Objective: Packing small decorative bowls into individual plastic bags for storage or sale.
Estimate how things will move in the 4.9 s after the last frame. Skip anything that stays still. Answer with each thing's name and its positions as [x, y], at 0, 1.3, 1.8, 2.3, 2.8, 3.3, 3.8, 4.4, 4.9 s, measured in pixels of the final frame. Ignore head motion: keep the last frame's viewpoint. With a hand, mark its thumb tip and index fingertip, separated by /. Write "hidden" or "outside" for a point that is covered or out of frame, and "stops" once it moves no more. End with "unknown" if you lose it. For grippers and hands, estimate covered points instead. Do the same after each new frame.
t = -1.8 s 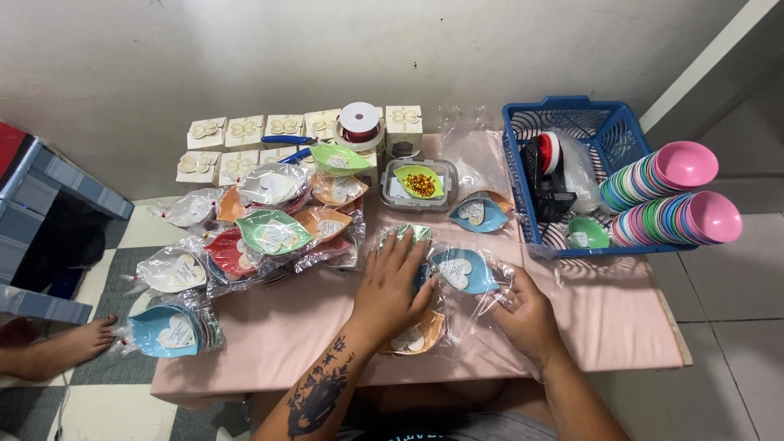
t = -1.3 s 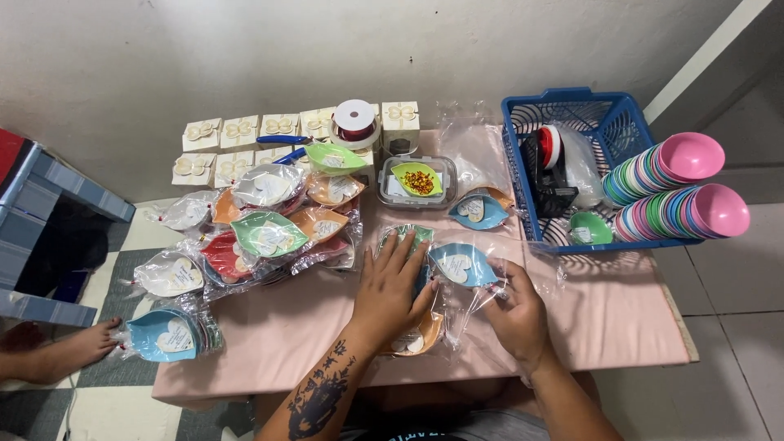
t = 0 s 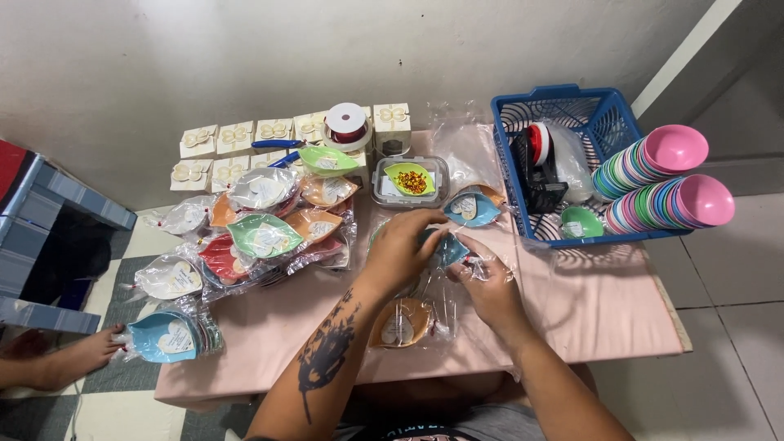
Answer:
blue leaf-shaped bowl: [447, 250] [441, 244] [438, 244] [420, 239] stops
left hand: [441, 235]/[447, 220] [434, 238]/[434, 216] [454, 228]/[454, 230] [431, 272]/[400, 229] [429, 275]/[397, 229] [421, 274]/[388, 229] [414, 271]/[388, 234] [411, 268]/[392, 231] [409, 268]/[394, 228]
right hand: [447, 270]/[455, 239] [457, 255]/[458, 234] [449, 253]/[449, 239] [446, 246]/[445, 232] [445, 242]/[447, 229] [441, 249]/[445, 236] [449, 242]/[450, 229] [444, 249]/[445, 234] [451, 261]/[436, 244]

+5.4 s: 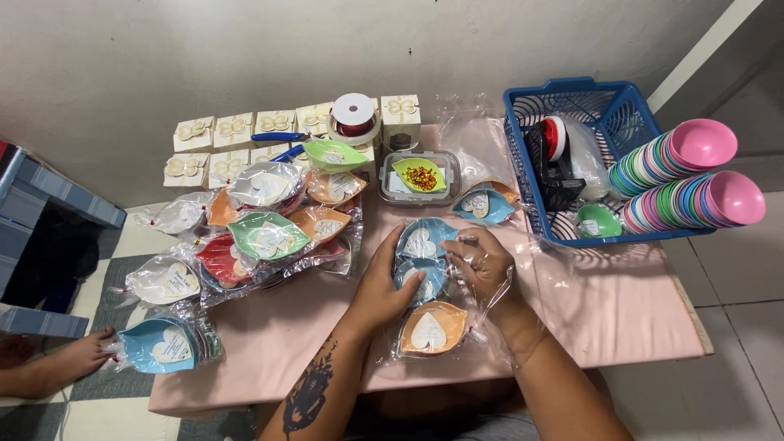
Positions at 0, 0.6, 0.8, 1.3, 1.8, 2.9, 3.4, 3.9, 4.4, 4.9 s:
blue leaf-shaped bowl: [426, 239] [429, 238] [431, 240] [427, 239] [429, 239] [443, 236] [443, 236] hidden hidden hidden
left hand: [426, 275]/[404, 224] [427, 279]/[419, 233] [429, 282]/[428, 241] [425, 279]/[428, 246] [434, 279]/[427, 236] [463, 268]/[430, 213] [462, 265]/[432, 213] [465, 268]/[440, 221] [464, 266]/[435, 220] [455, 264]/[438, 218]
right hand: [457, 251]/[441, 251] [438, 258]/[445, 222] [445, 256]/[444, 219] [434, 262]/[435, 222] [448, 259]/[450, 220] [456, 261]/[458, 232] [451, 244]/[450, 233] [445, 241]/[446, 233] [457, 266]/[445, 217] [452, 256]/[446, 233]

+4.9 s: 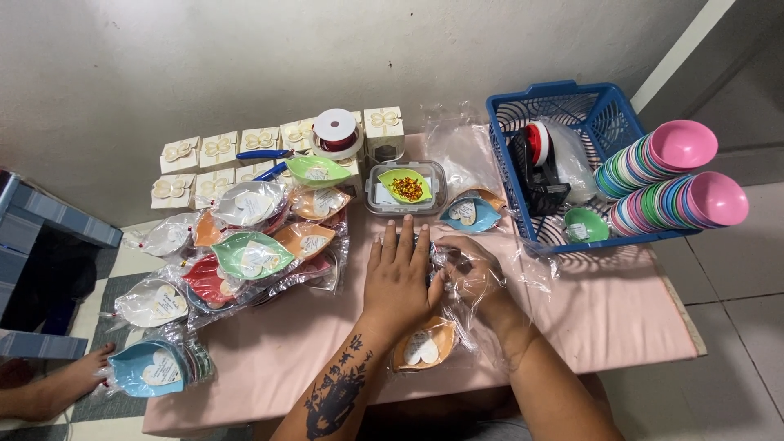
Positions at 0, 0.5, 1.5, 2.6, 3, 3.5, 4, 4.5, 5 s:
blue leaf-shaped bowl: [469, 216] [469, 216] [469, 216] [473, 185] [567, 217] [562, 312] [486, 301] [484, 292] [480, 287]
left hand: [441, 275]/[423, 229] [441, 275]/[426, 230] [444, 274]/[424, 229] [447, 271]/[427, 227] [446, 272]/[428, 228] [445, 278]/[427, 235] [439, 282]/[437, 242] [438, 281]/[436, 248] [437, 296]/[438, 263]
right hand: [439, 266]/[431, 244] [440, 263]/[431, 239] [565, 228]/[547, 222] [502, 178]/[511, 182] [607, 217]/[609, 201] [598, 314]/[592, 299] [524, 309]/[509, 280] [519, 303]/[504, 284] [507, 308]/[503, 294]

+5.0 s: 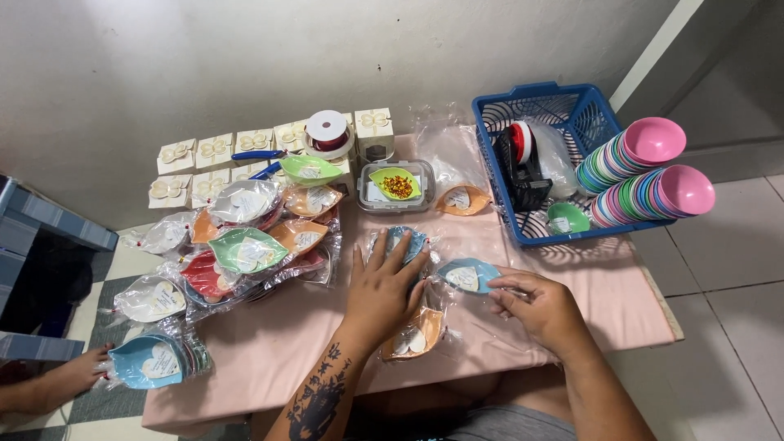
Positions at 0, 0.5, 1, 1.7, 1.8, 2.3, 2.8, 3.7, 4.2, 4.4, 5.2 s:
blue leaf-shaped bowl: [468, 276] [463, 270] [446, 272] [416, 282] [413, 284] [399, 288] hidden hidden hidden hidden hidden
left hand: [426, 283]/[428, 252] [440, 288]/[438, 248] [436, 261]/[444, 258] [407, 316]/[383, 269] [407, 318]/[380, 265] [405, 311]/[384, 265] [440, 271]/[409, 227] [453, 264]/[421, 217] [456, 264]/[423, 217] stops
right hand: [494, 294]/[491, 281] [478, 294]/[504, 256] [464, 287]/[464, 256] [455, 280]/[443, 256] [448, 280]/[440, 259] [433, 288]/[424, 270] [428, 292]/[414, 270] [446, 256]/[440, 259] [450, 277]/[443, 265] [465, 278]/[455, 268] [480, 193]/[472, 191]

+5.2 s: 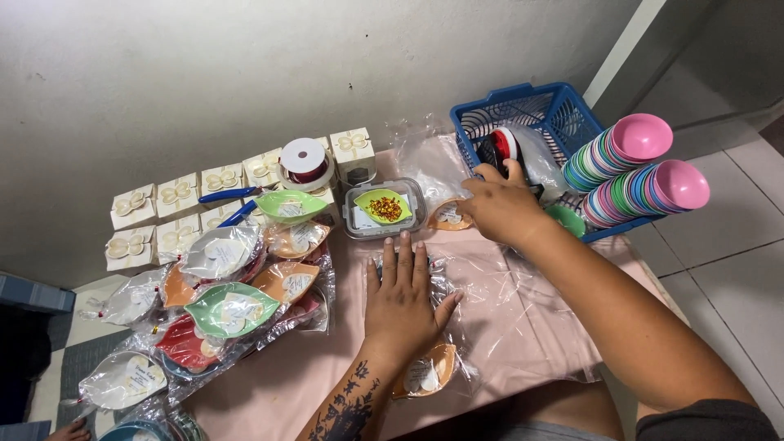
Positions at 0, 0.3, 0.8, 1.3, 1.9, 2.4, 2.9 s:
orange leaf-shaped bowl: [452, 217] [452, 218] [584, 234] [542, 335] [479, 338] [464, 326] [458, 339]
large clear plastic bag: [466, 311] [466, 311] [466, 311] [466, 311] [466, 311] [444, 326] [444, 329]
left hand: [461, 295]/[417, 247] [460, 294]/[418, 248] [452, 292]/[416, 245] [450, 301]/[415, 251] [442, 302]/[406, 260] [424, 388]/[409, 336] [432, 388]/[410, 337]
right hand: [473, 213]/[464, 212] [467, 211]/[463, 210] [597, 235]/[601, 225] [567, 349]/[551, 328] [506, 366]/[499, 351] [501, 355]/[494, 308] [489, 353]/[474, 310]

